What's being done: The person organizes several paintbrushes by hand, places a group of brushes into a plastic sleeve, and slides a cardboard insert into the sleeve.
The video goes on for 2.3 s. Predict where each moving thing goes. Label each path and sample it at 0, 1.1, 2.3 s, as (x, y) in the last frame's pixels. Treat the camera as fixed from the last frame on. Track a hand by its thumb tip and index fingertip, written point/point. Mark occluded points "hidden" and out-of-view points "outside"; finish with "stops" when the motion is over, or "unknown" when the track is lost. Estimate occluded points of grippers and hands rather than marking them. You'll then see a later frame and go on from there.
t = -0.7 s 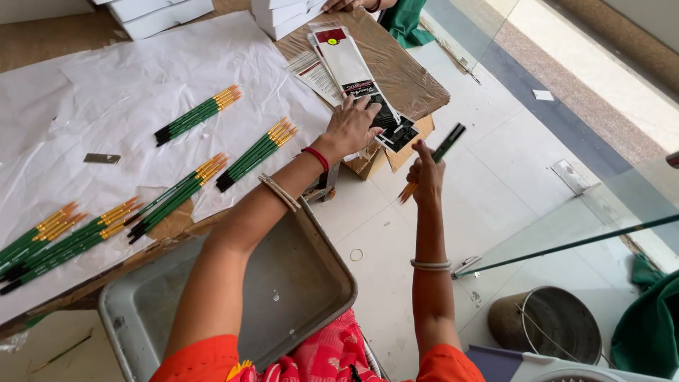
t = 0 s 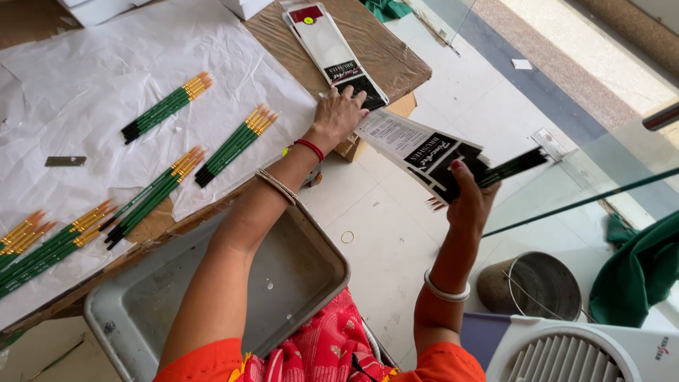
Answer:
bunch of green paintbrushes: (490, 178) (351, 266) (257, 246)
printed plastic brush sleeve: (416, 150) (236, 232) (212, 289)
left hand: (367, 112)/(362, 94) (219, 239)/(225, 217) (224, 302)/(206, 286)
right hand: (458, 165)/(459, 162) (325, 278)/(323, 271) (218, 253)/(250, 257)

